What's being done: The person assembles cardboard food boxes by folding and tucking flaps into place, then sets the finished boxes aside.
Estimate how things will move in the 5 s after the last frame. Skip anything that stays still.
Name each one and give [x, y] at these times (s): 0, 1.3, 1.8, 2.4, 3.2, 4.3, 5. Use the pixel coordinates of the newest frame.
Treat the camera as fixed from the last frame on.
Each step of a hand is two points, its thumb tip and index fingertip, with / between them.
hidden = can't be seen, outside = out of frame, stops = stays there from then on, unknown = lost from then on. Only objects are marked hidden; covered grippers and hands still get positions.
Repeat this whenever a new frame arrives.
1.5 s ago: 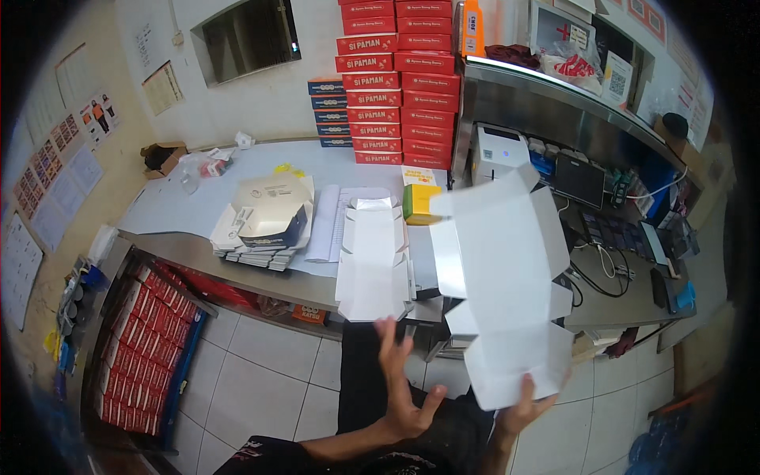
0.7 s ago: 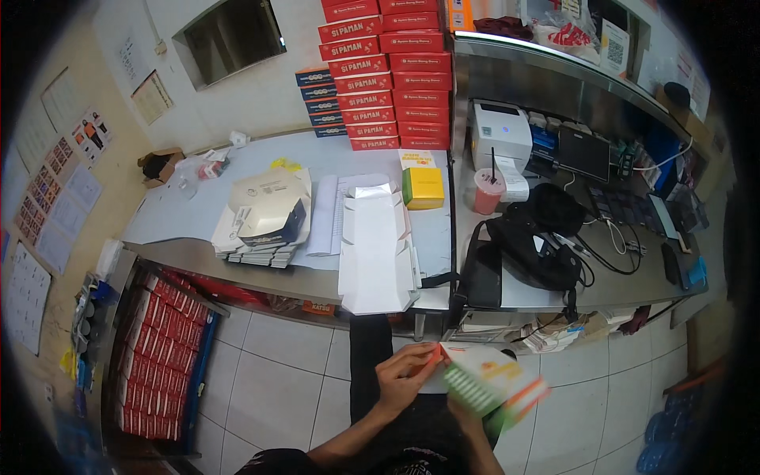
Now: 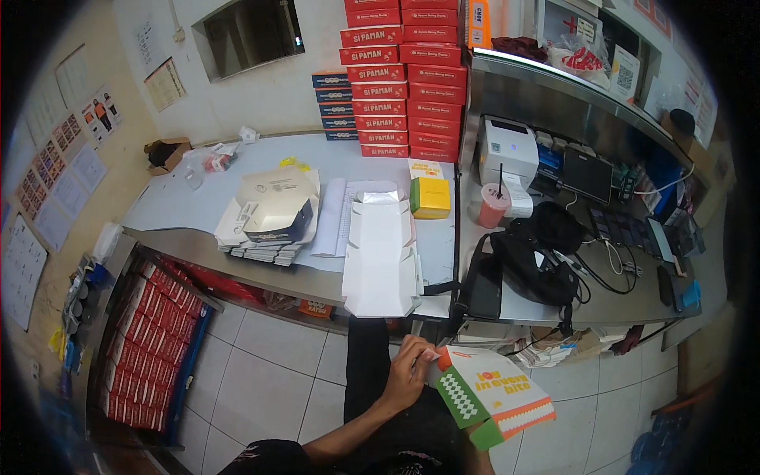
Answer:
white, orange and green cardboard food box: [489, 392] [484, 379] [494, 355] [490, 355] [476, 359] [437, 378] [401, 352]
left hand: [435, 353]/[435, 350] [427, 341]/[426, 332] [448, 358]/[448, 351] [445, 364]/[446, 365] [434, 356]/[434, 352] [426, 346]/[420, 337] [432, 352]/[426, 337]
right hand: [451, 381]/[458, 368] [444, 382]/[451, 365] [452, 363]/[469, 351] [451, 366]/[465, 353] [442, 368]/[444, 358] [475, 355]/[487, 345] [460, 350]/[463, 344]

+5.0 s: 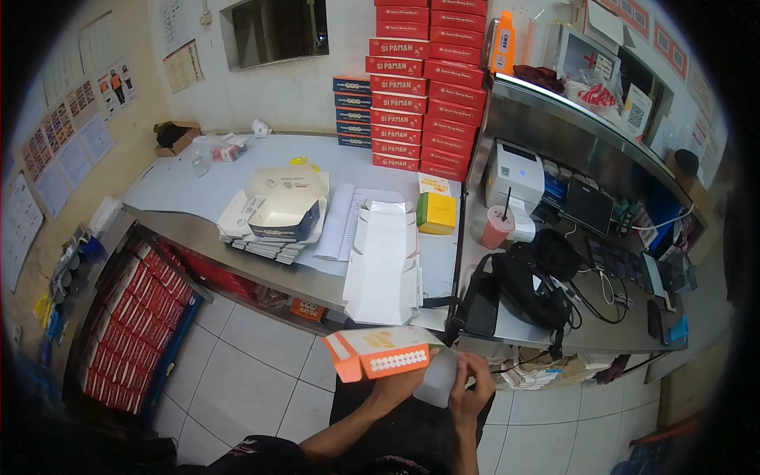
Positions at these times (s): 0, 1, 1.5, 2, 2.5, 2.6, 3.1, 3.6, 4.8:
white, orange and green cardboard food box: [398, 360] [397, 358] [396, 361] [401, 366] [410, 359] [413, 361] [428, 371] [424, 385] [435, 360]
left hand: [427, 363]/[423, 348] [430, 371]/[430, 358] [432, 375]/[434, 362] [437, 383]/[442, 371] [442, 381]/[443, 365] [437, 382]/[433, 360] [410, 350]/[417, 340] [427, 358]/[428, 352] [437, 370]/[436, 368]
right hand: [457, 363]/[460, 357] [452, 369]/[453, 365] [449, 375]/[452, 368] [454, 377]/[454, 371] [444, 364]/[458, 356] [451, 362]/[467, 356] [453, 375]/[456, 381] [435, 363]/[438, 360] [444, 363]/[448, 360]

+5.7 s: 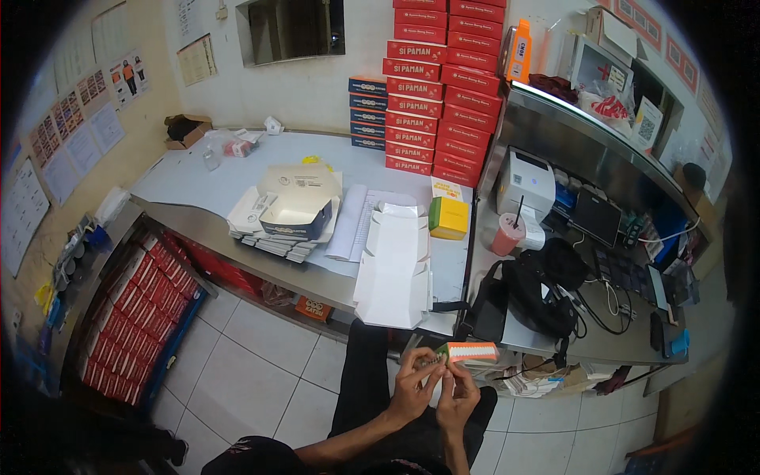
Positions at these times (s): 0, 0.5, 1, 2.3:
white, orange and green cardboard food box: [455, 366] [442, 376] [427, 394] [427, 357]
left hand: [442, 369]/[440, 365] [427, 348]/[426, 338] [416, 335]/[407, 345] [443, 368]/[446, 359]
right hand: [445, 373]/[448, 365] [457, 371]/[474, 355] [469, 368]/[473, 366] [455, 375]/[455, 365]

